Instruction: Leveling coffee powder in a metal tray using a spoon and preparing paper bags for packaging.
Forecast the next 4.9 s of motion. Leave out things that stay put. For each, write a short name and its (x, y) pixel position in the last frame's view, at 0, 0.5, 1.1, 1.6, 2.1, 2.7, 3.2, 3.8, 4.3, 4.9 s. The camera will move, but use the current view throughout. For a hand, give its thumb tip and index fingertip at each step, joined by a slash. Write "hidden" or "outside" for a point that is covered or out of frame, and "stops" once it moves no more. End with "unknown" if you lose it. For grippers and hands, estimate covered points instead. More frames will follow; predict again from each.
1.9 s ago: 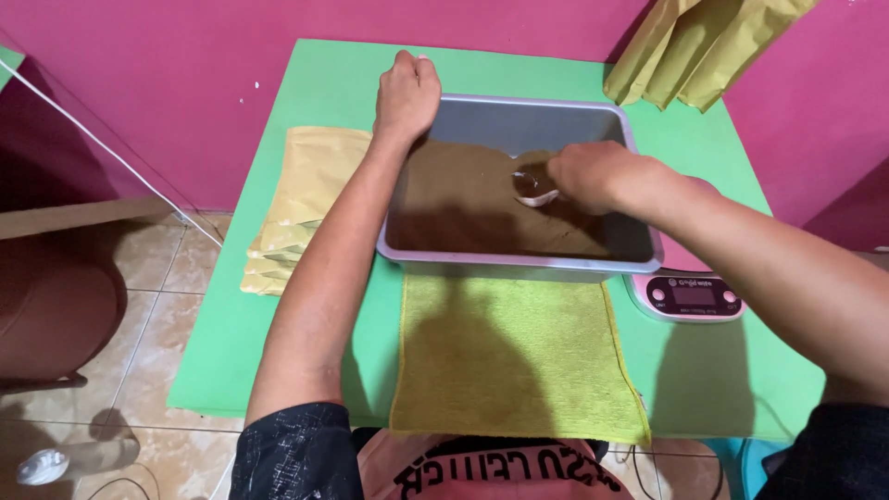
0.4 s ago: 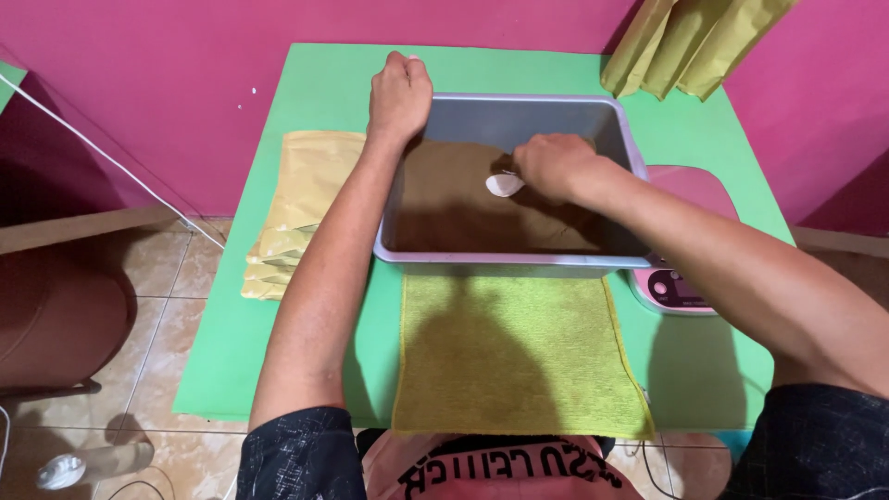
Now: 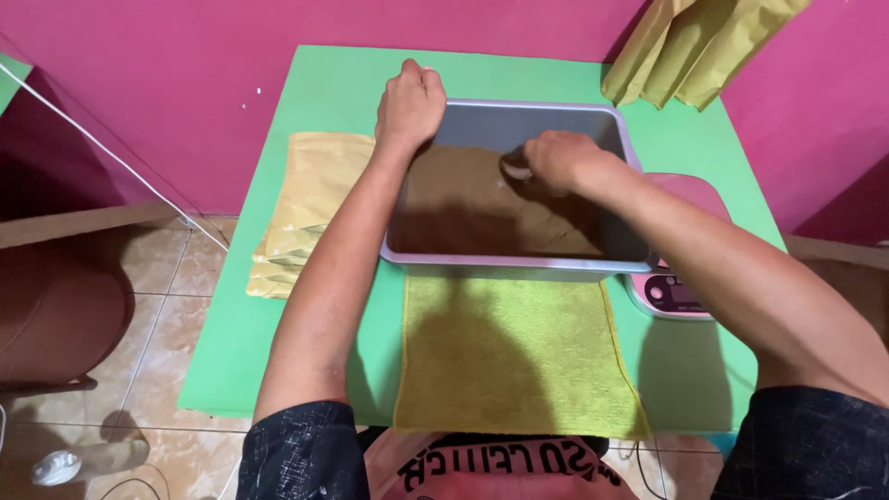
white plastic spoon: (518, 171) (505, 179) (493, 182) (511, 173) (518, 192) (495, 173) (498, 171) (502, 158) stops
left hand: (423, 70)/(422, 91) (421, 71)/(419, 91) (437, 83)/(427, 92) stops
right hand: (510, 180)/(527, 179) (530, 186)/(516, 181) (513, 176)/(500, 185) (520, 183)/(524, 185) (548, 178)/(537, 180) (510, 170)/(495, 171) (519, 173)/(508, 172) (535, 154)/(526, 160) (530, 162)/(522, 162) (521, 167)/(510, 164)

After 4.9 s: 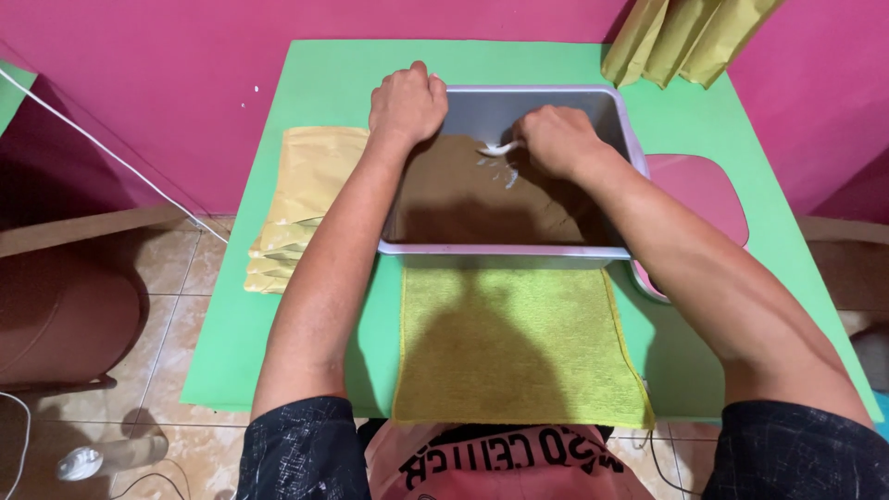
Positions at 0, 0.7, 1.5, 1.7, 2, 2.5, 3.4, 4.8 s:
white plastic spoon: (500, 149) (485, 164) (487, 163) (493, 144) (491, 153) (505, 147) (488, 170) (511, 162)
right hand: (520, 154)/(509, 152) (514, 155)/(506, 172) (517, 160)/(502, 166) (520, 152)/(509, 149) (517, 154)/(510, 156) (529, 143)/(521, 145) (507, 159)/(503, 164) (544, 149)/(535, 153)

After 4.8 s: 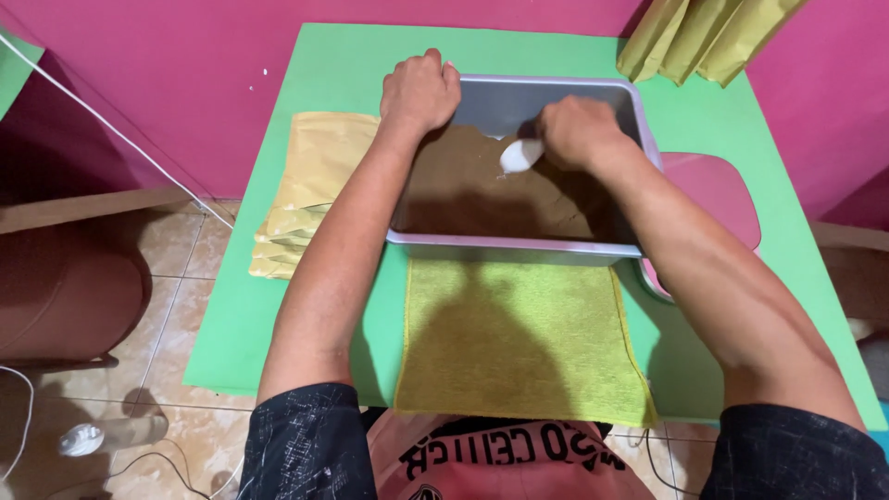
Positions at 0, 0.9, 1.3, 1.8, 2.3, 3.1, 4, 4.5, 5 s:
white plastic spoon: (522, 154) (502, 169) (510, 161) (502, 153) (476, 194) (468, 183) (501, 181) (506, 174) (506, 172)
right hand: (557, 142)/(548, 146) (533, 161)/(522, 164) (536, 155)/(534, 155) (528, 148)/(522, 145) (501, 185)/(500, 190) (479, 174)/(477, 179) (542, 169)/(529, 180) (536, 164)/(525, 171) (533, 164)/(529, 167)

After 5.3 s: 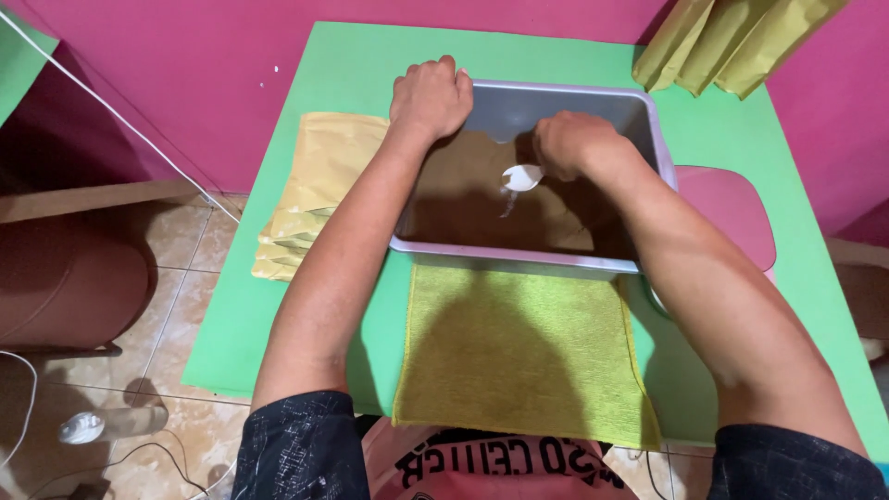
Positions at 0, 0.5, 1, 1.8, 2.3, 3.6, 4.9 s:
white plastic spoon: (524, 176) (521, 169) (506, 172) (520, 167) (521, 161) (546, 160) hidden
right hand: (558, 163)/(555, 165) (559, 154)/(557, 155) (528, 167)/(528, 167) (542, 162)/(553, 157) (537, 155)/(548, 145) (560, 135)/(563, 139) (567, 206)/(572, 192)

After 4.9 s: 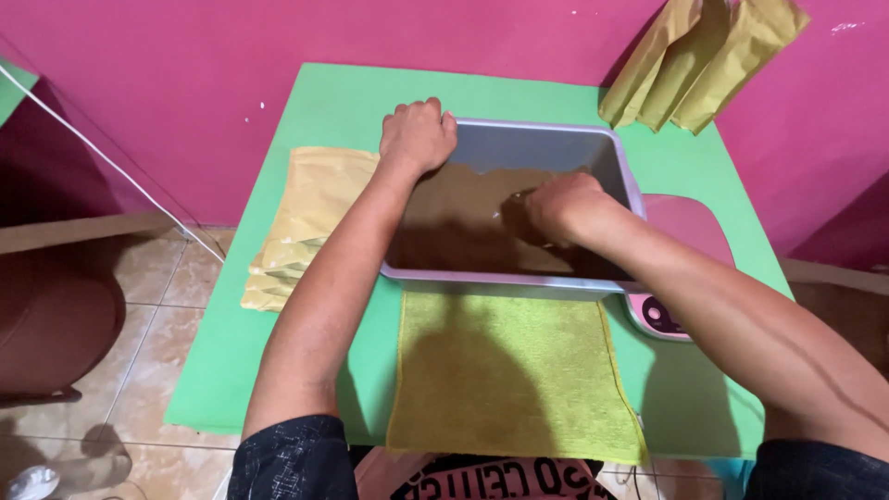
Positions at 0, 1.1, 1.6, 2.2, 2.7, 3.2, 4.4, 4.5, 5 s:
white plastic spoon: hidden (497, 203) (589, 251) stops
flat empty paper pouch: (321, 194) (321, 194) (321, 194) (302, 214) (303, 167) (370, 224) (549, 289) (554, 299) (562, 293)
left hand: (450, 116)/(435, 121) (427, 99)/(423, 103) (347, 134)/(283, 122) (368, 174)/(319, 121) (336, 115)/(230, 67) (408, 239)/(295, 95) (541, 327)/(537, 266) (527, 327)/(547, 273) (503, 351)/(529, 272)
right hand: (548, 232)/(552, 219) (522, 199)/(506, 202) (579, 216)/(581, 217) (551, 242)/(557, 223) (590, 216)/(590, 168) (535, 224)/(522, 168) (627, 316)/(655, 324) (635, 326)/(636, 336) (646, 320)/(646, 327)

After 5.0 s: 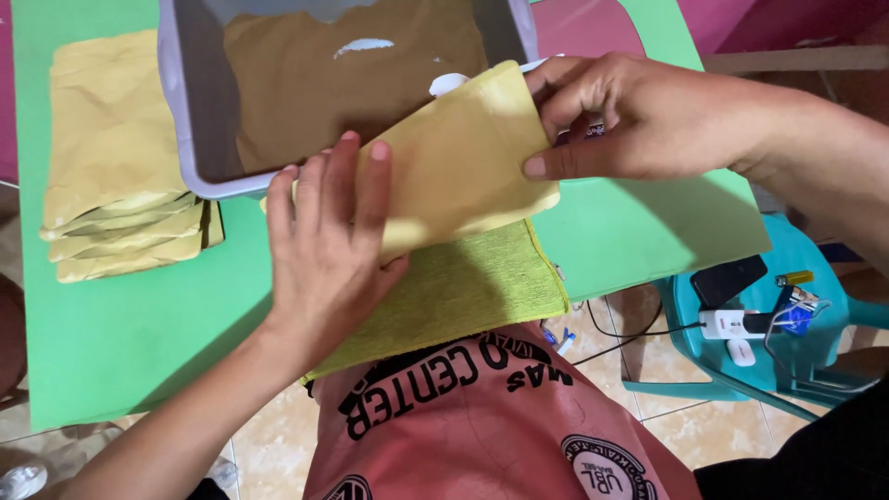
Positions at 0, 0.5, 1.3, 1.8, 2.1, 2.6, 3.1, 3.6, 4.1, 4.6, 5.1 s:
white plastic spoon: (451, 83) (451, 83) (386, 44) (362, 16) (345, 8) outside outside stops
gray tray of coffee powder: (347, 72) (347, 72) (347, 72) (347, 72) (365, 58) (365, 55) (376, 52) (380, 12) outside stops
flat empty paper pouch: (424, 169) outside (96, 133) (62, 130) stops
filled paper pouch: outside outside outside outside outside outside outside outside hidden (210, 189) (244, 220)
left hand: (400, 249)/(379, 152) outside (157, 132)/(117, 102) outside/(63, 50) outside outside outside outside outside (273, 55)/(257, 13) (322, 73)/(297, 15)
right hand: (531, 176)/(535, 184) (457, 24)/(470, 13) (451, 17)/(456, 26) (467, 11)/outside outside outside outside outside outside (342, 195)/(388, 194) (348, 123)/(370, 147)

